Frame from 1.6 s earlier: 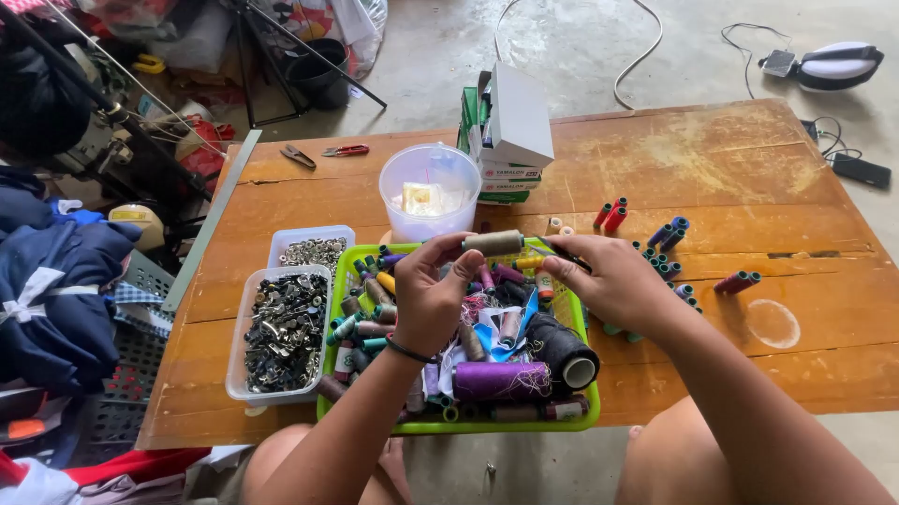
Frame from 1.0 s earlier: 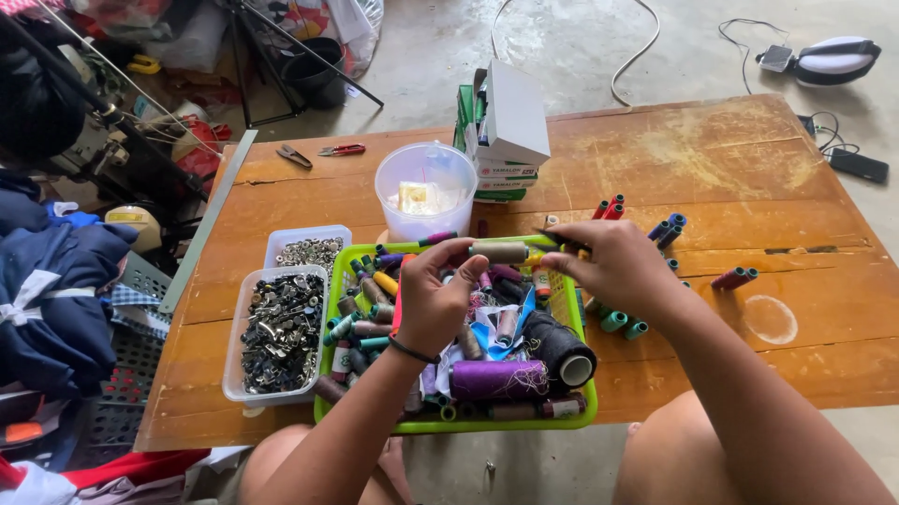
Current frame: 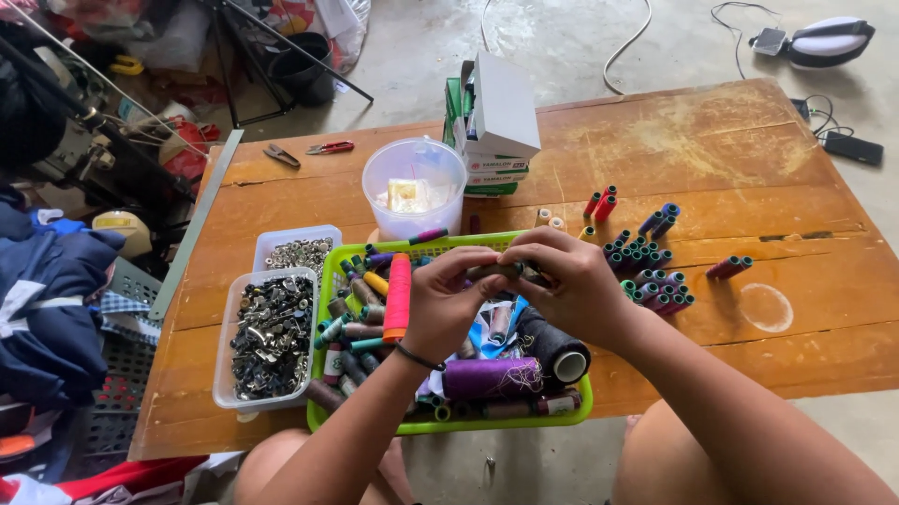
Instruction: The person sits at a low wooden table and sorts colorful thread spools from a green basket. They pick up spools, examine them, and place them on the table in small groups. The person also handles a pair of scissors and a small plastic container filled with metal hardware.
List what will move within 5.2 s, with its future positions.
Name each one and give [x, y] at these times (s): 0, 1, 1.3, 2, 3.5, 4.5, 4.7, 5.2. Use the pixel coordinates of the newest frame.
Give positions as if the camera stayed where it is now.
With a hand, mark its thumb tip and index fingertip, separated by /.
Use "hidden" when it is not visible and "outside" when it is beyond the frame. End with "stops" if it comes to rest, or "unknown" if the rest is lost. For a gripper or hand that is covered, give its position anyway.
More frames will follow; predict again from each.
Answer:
black thread snips: [535, 275] [660, 180] [596, 215] [561, 237] [519, 262] [556, 225] [552, 227] [557, 217]
beige thread spool: [494, 272] [614, 174] [584, 225] hidden hidden hidden hidden hidden
small orange thread spool: [534, 276] [534, 276] [534, 276] [534, 276] hidden [497, 253] [498, 252] [493, 245]
left hand: [511, 276]/[500, 251] [515, 282]/[516, 274] [518, 312]/[522, 300] [492, 284]/[496, 275] [479, 268]/[482, 261] [497, 270]/[491, 241] [499, 268]/[492, 238] [493, 263]/[481, 234]
right hand: [499, 279]/[497, 261] [634, 179]/[635, 159] [595, 231]/[593, 213] [565, 252]/[567, 232] [542, 279]/[540, 263] [519, 257]/[518, 243] [521, 258]/[513, 233] [518, 238]/[515, 224]

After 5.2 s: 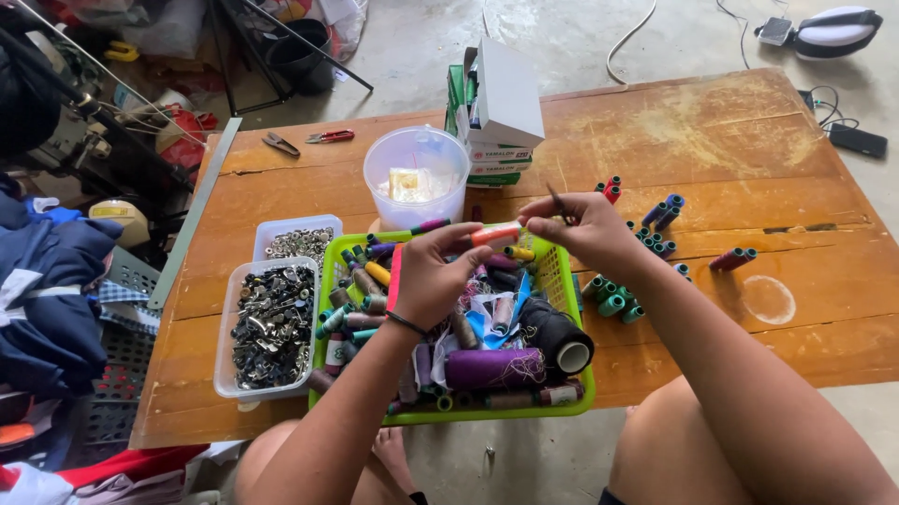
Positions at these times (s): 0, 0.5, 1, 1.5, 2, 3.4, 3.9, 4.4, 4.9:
black thread snips: [560, 206] [557, 201] [555, 196] [548, 222] [565, 214] [560, 267] [557, 270] [543, 262] [539, 258]
small orange thread spool: [496, 234] [453, 214] [483, 243] [502, 286] stops
light purple thread spool: hidden hidden [515, 237] [507, 244] [503, 213] [510, 228] [506, 240] [501, 235] [508, 238]
left hand: [496, 253]/[483, 224] [443, 218]/[443, 217] [487, 252]/[473, 235] [508, 252]/[505, 231] [481, 249]/[482, 258] [526, 281]/[519, 293] [490, 244]/[486, 225] [488, 244]/[480, 230] [493, 248]/[488, 236]
right hand: [521, 228]/[518, 213] [495, 270]/[484, 256] [515, 220]/[519, 214] [506, 249]/[507, 230] [519, 233]/[526, 214] [544, 233]/[539, 245] [542, 242]/[538, 251] [537, 279]/[531, 259] [533, 276]/[535, 261]

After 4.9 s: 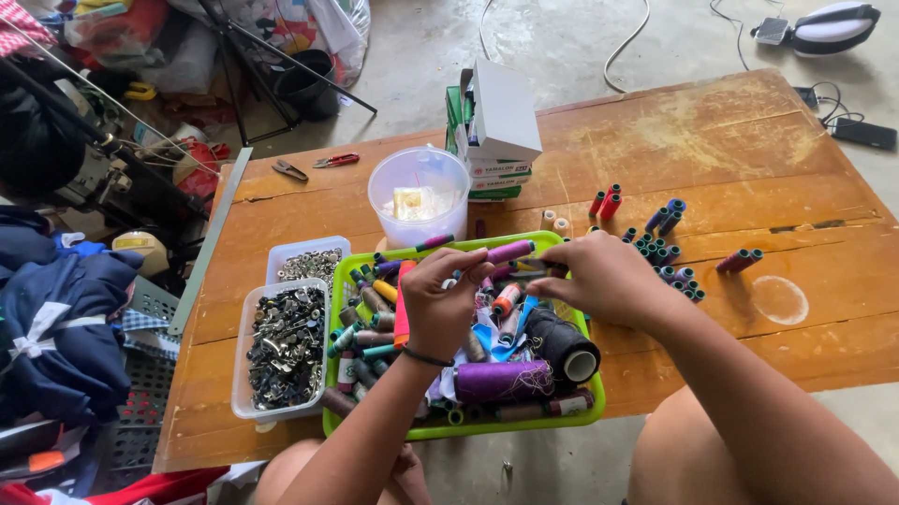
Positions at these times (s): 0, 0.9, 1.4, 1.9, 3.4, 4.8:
black thread snips: [542, 269] [584, 244] [568, 247] [627, 199] [612, 220] [601, 223]
light purple thread spool: [510, 251] [520, 246] [520, 268] [565, 208] [609, 233] [609, 251]
left hand: [496, 262]/[490, 250] [518, 281]/[513, 285] [526, 276]/[521, 256] [506, 260]/[506, 257] [520, 301]/[527, 291] [516, 297]/[522, 289]
right hand: [536, 287]/[539, 272] [537, 244]/[536, 242] [525, 272]/[523, 258] [579, 214]/[581, 199] [611, 241]/[611, 226] [620, 235]/[623, 236]

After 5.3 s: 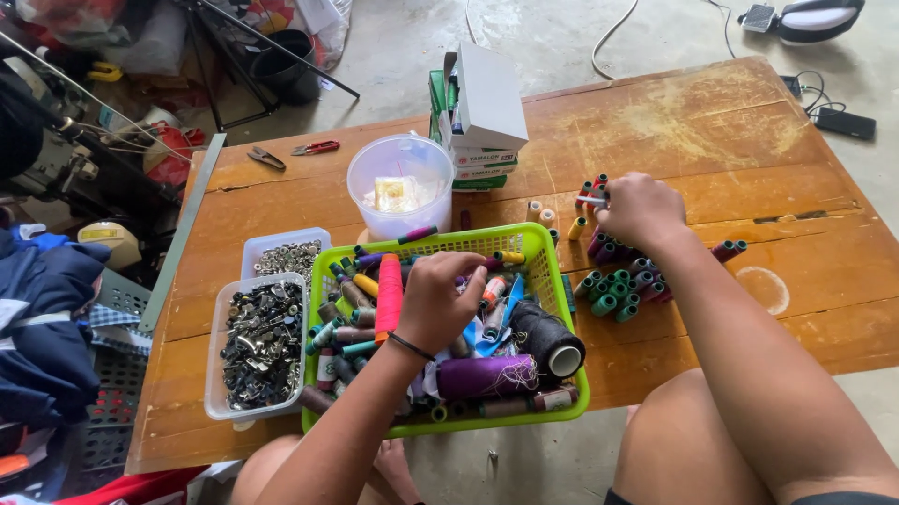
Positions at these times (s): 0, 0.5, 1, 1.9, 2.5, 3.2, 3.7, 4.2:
black thread snips: [593, 199] [486, 263] [506, 249] [556, 215] [553, 221] [534, 244] [535, 261] [545, 266]
magenta thread spool: [492, 264] hidden hidden [503, 238] [499, 258] [468, 236] [477, 243] [477, 244]
left hand: [485, 269]/[490, 263] [428, 242]/[433, 225] [429, 244]/[437, 229] [503, 267]/[499, 271] [491, 271]/[483, 248] [465, 251]/[454, 223] [481, 258]/[465, 228] [479, 262]/[466, 233]
right hand: [603, 214]/[612, 209] [501, 271]/[492, 256] [494, 269]/[488, 268] [517, 239]/[514, 224] [518, 228]/[512, 237] [514, 256]/[515, 240] [522, 275]/[515, 245] [537, 280]/[533, 257]

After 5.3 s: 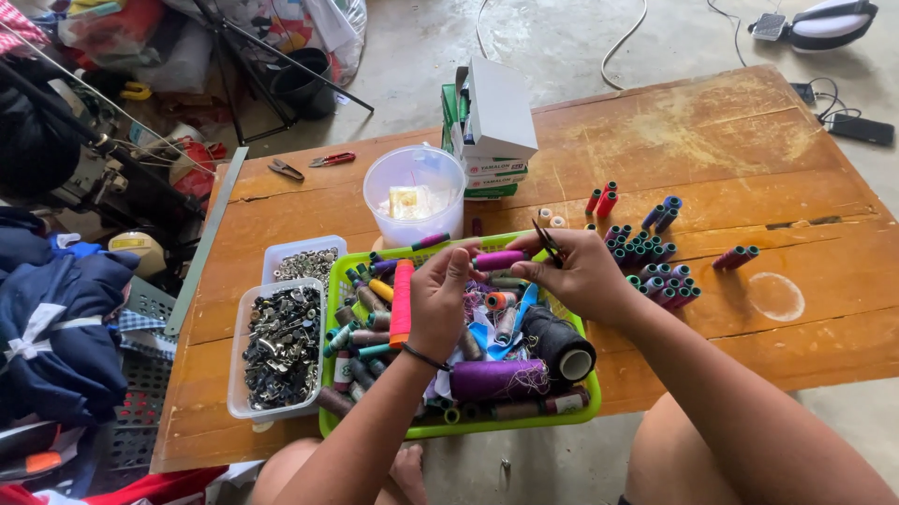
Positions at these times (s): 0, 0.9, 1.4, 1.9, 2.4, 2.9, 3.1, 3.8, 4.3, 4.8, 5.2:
black thread snips: [548, 244] [548, 240] [569, 227] [637, 189] [611, 209] [613, 207] [615, 198] [496, 280] hidden hidden hidden
magenta thread spool: [499, 261] [490, 265] [512, 258] [622, 204] [620, 218] [617, 231] [610, 229] stops
left hand: [464, 249]/[481, 243] [458, 259]/[463, 288] [494, 272]/[500, 261] [507, 282]/[504, 283] [556, 311]/[558, 276] [532, 294]/[533, 275] [522, 290]/[523, 272] [474, 259]/[477, 259] [480, 267]/[483, 266] [480, 269]/[484, 266] [470, 262]/[476, 260]
right hand: [509, 267]/[503, 246] [503, 254]/[504, 247] [525, 245]/[526, 248] [627, 207]/[636, 197] [620, 219]/[620, 215] [619, 218]/[620, 210] [621, 213]/[626, 203] [512, 285]/[516, 278] [513, 298]/[517, 287] [520, 299]/[517, 290] [520, 271]/[517, 266]

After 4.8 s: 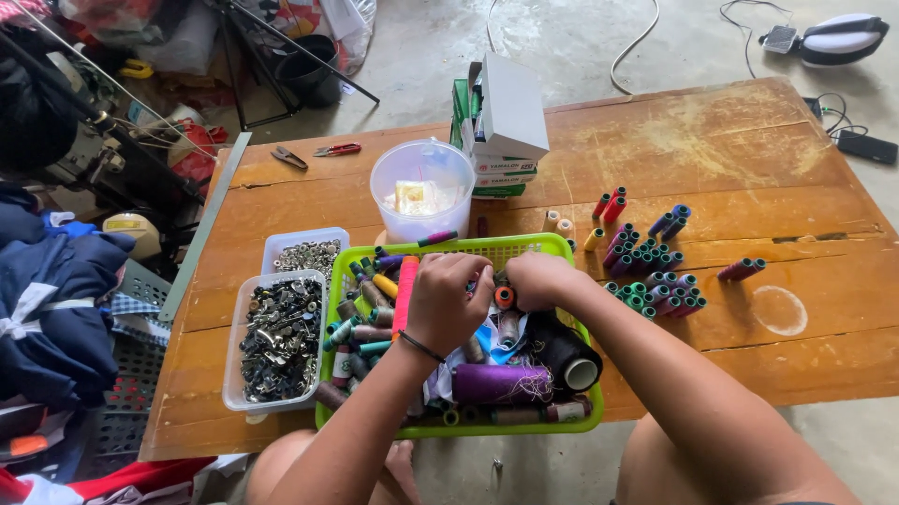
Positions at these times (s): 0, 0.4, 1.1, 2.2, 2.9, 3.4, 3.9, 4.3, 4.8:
black thread snips: hidden hidden [547, 231] [526, 266] [536, 258] hidden hidden hidden hidden
gray-green thread spool: hidden [513, 255] [524, 227] [536, 283] [505, 254] [478, 246] [468, 243] [478, 250] [471, 245]
dark gray thread spool: hidden [514, 278] [506, 257] [505, 279] [505, 279] [505, 279] [505, 279] hidden hidden
left hand: [490, 268]/[494, 266] [480, 261]/[486, 259] [520, 276]/[507, 247] [485, 253]/[485, 236] [515, 266]/[496, 236] [497, 255]/[481, 229] stops
right hand: [525, 301]/[523, 291] [528, 272]/[525, 267] [511, 248]/[517, 246] [528, 286]/[529, 270] [517, 268]/[506, 264] [525, 269]/[519, 260] [513, 305]/[523, 274] [520, 275]/[524, 269] [522, 280]/[522, 276]

